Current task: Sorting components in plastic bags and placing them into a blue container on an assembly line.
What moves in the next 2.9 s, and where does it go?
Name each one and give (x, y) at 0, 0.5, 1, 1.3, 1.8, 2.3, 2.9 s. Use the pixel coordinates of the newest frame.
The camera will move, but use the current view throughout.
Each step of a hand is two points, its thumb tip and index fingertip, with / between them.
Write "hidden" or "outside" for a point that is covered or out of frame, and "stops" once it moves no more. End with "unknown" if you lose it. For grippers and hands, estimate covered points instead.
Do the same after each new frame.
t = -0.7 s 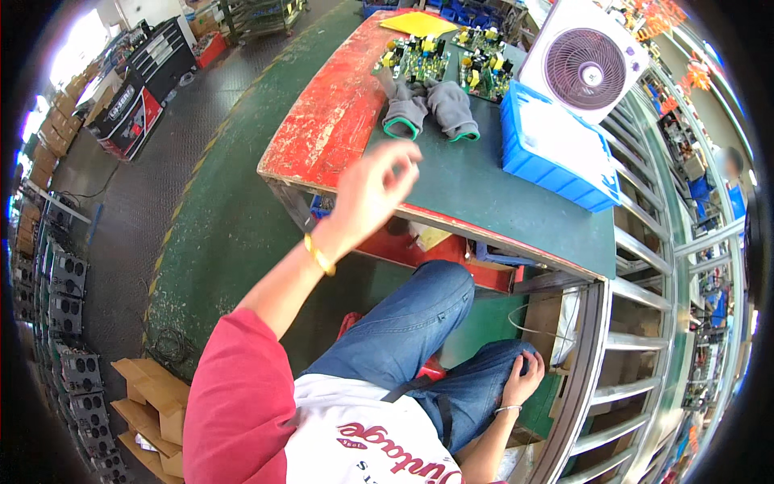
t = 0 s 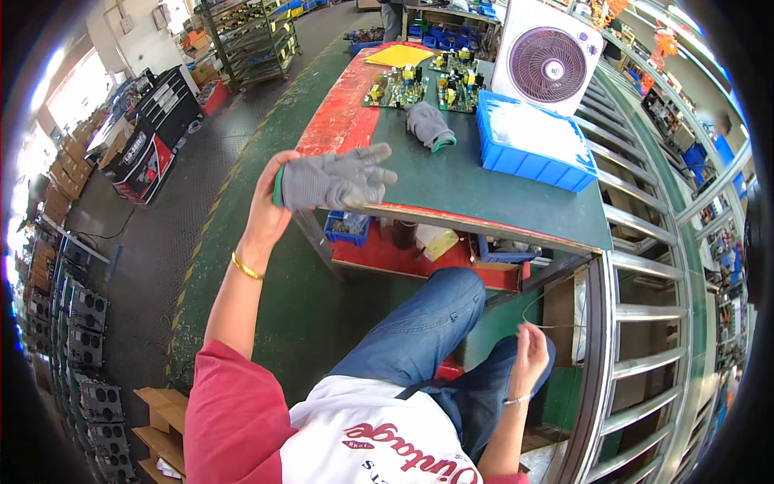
gray work glove with green cuff: (329, 181) (358, 267) (370, 132) (354, 142) stops
gray work glove with green cuff: (429, 126) (429, 126) (429, 126) (429, 125) (460, 162) (501, 312) (495, 336)
left hand: (298, 180)/(297, 157) (340, 258)/(341, 240) (357, 143)/(362, 113) (440, 143)/(435, 119) (423, 126)/(441, 121) (486, 283)/(499, 275) (488, 332)/(490, 325)
right hand: (526, 330)/(524, 326) (395, 306)/(404, 289) (448, 331)/(448, 328) (449, 334)/(447, 338) (469, 326)/(465, 330) (523, 329)/(537, 316) (497, 347)/(508, 343)

